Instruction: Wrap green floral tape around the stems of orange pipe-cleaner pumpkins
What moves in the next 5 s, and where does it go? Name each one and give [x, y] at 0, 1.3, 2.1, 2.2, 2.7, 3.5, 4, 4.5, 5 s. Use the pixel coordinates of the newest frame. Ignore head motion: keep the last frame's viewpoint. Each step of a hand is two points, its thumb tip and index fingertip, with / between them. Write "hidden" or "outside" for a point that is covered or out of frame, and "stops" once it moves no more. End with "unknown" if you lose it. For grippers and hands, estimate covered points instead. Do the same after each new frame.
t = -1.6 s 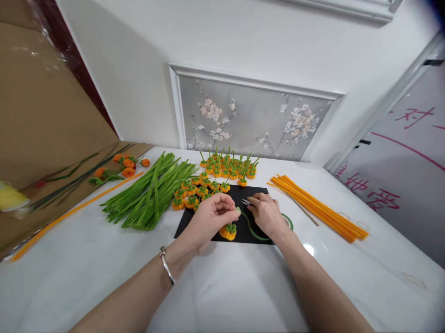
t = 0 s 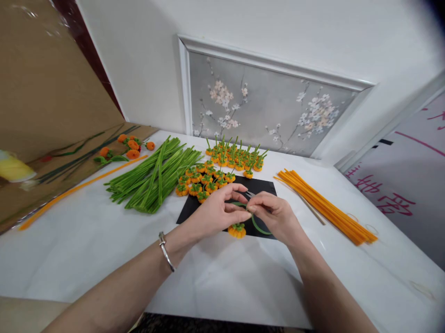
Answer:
orange pipe-cleaner pumpkin: [237, 230] [229, 233] [228, 236] [228, 236] [226, 230] [222, 231] stops
left hand: [252, 216]/[249, 193] [251, 223]/[253, 199] [250, 216]/[252, 189] [250, 215]/[251, 189] [247, 216]/[251, 194] [245, 221]/[250, 199] stops
right hand: [249, 206]/[247, 211] [251, 209]/[248, 217] [260, 205]/[248, 207] [262, 204]/[250, 203] [252, 212]/[248, 221] [252, 213]/[246, 223] [258, 204]/[247, 203] [246, 216]/[249, 228] [252, 208]/[248, 216]

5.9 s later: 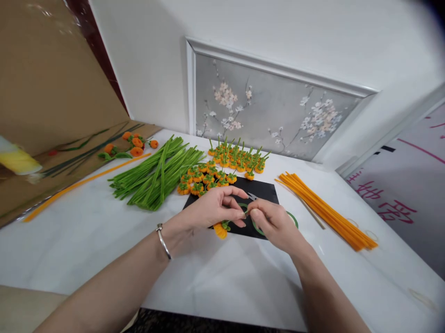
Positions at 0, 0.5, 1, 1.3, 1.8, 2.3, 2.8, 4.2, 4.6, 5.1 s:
orange pipe-cleaner pumpkin: [222, 229] [221, 232] [220, 231] [221, 232] [222, 232] [224, 230] [225, 229] [230, 225] [227, 230] [236, 193]
left hand: [247, 215]/[248, 201] [249, 218]/[251, 205] [248, 216]/[249, 204] [248, 217]/[249, 205] [250, 218]/[251, 204] [249, 222]/[249, 212] [246, 226]/[255, 220] [245, 200]/[251, 200] [244, 221]/[248, 212] [232, 192]/[233, 188]
right hand: [252, 210]/[250, 218] [253, 214]/[248, 221] [255, 212]/[248, 210] [257, 213]/[249, 218] [254, 213]/[250, 221] [253, 214]/[251, 223] [252, 213]/[248, 222] [256, 209]/[248, 216] [253, 212]/[246, 219] [253, 180]/[250, 185]

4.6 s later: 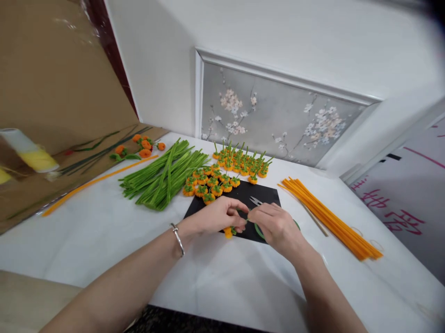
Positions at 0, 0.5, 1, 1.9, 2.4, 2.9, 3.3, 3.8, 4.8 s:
orange pipe-cleaner pumpkin: [229, 232] [238, 195] [234, 189] stops
orange pipe-cleaner pumpkin: [252, 179] [252, 179] [252, 179] [252, 179] [252, 179] [252, 179] [252, 179] [256, 181] [240, 215]
left hand: [247, 224]/[251, 215] [235, 195]/[236, 191] [245, 221]/[247, 220] [249, 229]/[254, 229] [252, 230]/[257, 229] [247, 236]/[254, 235] [252, 212]/[254, 226] [235, 204]/[239, 205] [247, 207]/[247, 211]
right hand: [256, 215]/[249, 222] [256, 183]/[253, 188] [237, 178]/[239, 182] unknown

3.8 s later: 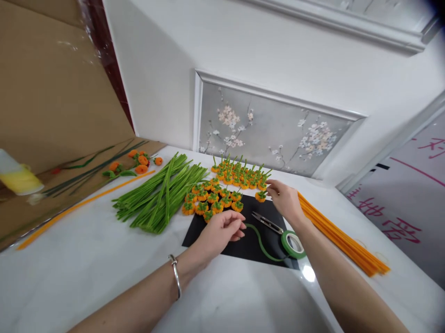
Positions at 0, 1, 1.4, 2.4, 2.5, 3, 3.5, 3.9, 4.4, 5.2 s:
orange pipe-cleaner pumpkin: [261, 196] [249, 234] [248, 232] [240, 218] [240, 219] [242, 221] [251, 227] [248, 225] [249, 231] [250, 234]
metal thread snips: [268, 223] [268, 216] [302, 218] [314, 242] stops
green floral tape roll: [293, 244] [293, 244] [293, 244] [293, 244] [293, 244] [299, 243] [302, 244] [305, 246] stops
left hand: [242, 222]/[246, 223] [256, 226]/[255, 229] [255, 223]/[254, 226] [245, 208]/[245, 212] [246, 208]/[246, 211] [247, 211]/[247, 213] [256, 224]/[251, 220] [256, 230]/[256, 222] [254, 223]/[256, 224] [254, 227]/[256, 228]
right hand: [270, 189]/[264, 184] [270, 218]/[268, 218] [300, 219]/[297, 220] [295, 219]/[294, 221] [276, 217]/[273, 218] [251, 223]/[250, 227] [258, 222]/[260, 224] [258, 223]/[260, 227] [256, 226]/[258, 230] [258, 227]/[256, 229]

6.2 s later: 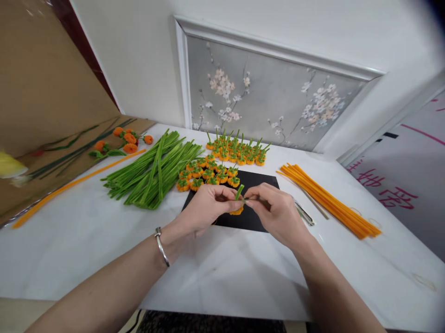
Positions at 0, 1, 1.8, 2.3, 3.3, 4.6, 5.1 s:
orange pipe-cleaner pumpkin: [236, 209] [236, 213] [240, 220] [241, 221] [240, 201] [240, 214] [238, 219]
left hand: [247, 206]/[237, 210] [247, 207]/[237, 211] [246, 215]/[247, 223] [247, 204]/[250, 209] [251, 211]/[251, 195] [242, 195]/[238, 212] [251, 202]/[240, 218]
right hand: [252, 199]/[246, 202] [252, 200]/[248, 206] [249, 211]/[244, 210] [251, 209]/[245, 217] [254, 201]/[250, 206] [248, 202]/[247, 208] [250, 207]/[237, 199]

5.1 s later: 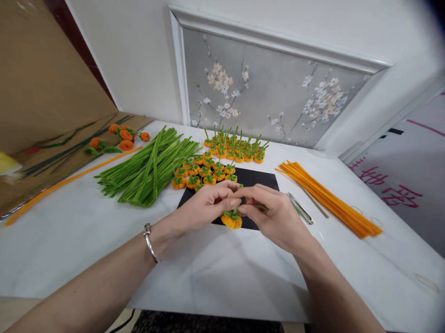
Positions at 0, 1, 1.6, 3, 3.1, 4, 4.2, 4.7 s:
left hand: [245, 201]/[234, 217] [237, 209]/[229, 219] [241, 211]/[229, 218] [242, 213]/[231, 216] [241, 212]/[231, 216] [241, 210]/[231, 218] [241, 209]/[230, 216] [241, 213]/[236, 218]
right hand: [245, 206]/[231, 198] [236, 202]/[236, 210] [238, 211]/[240, 216] [244, 205]/[240, 212] [244, 206]/[236, 198] [239, 212]/[240, 210] [241, 208]/[247, 215] [244, 208]/[250, 215]

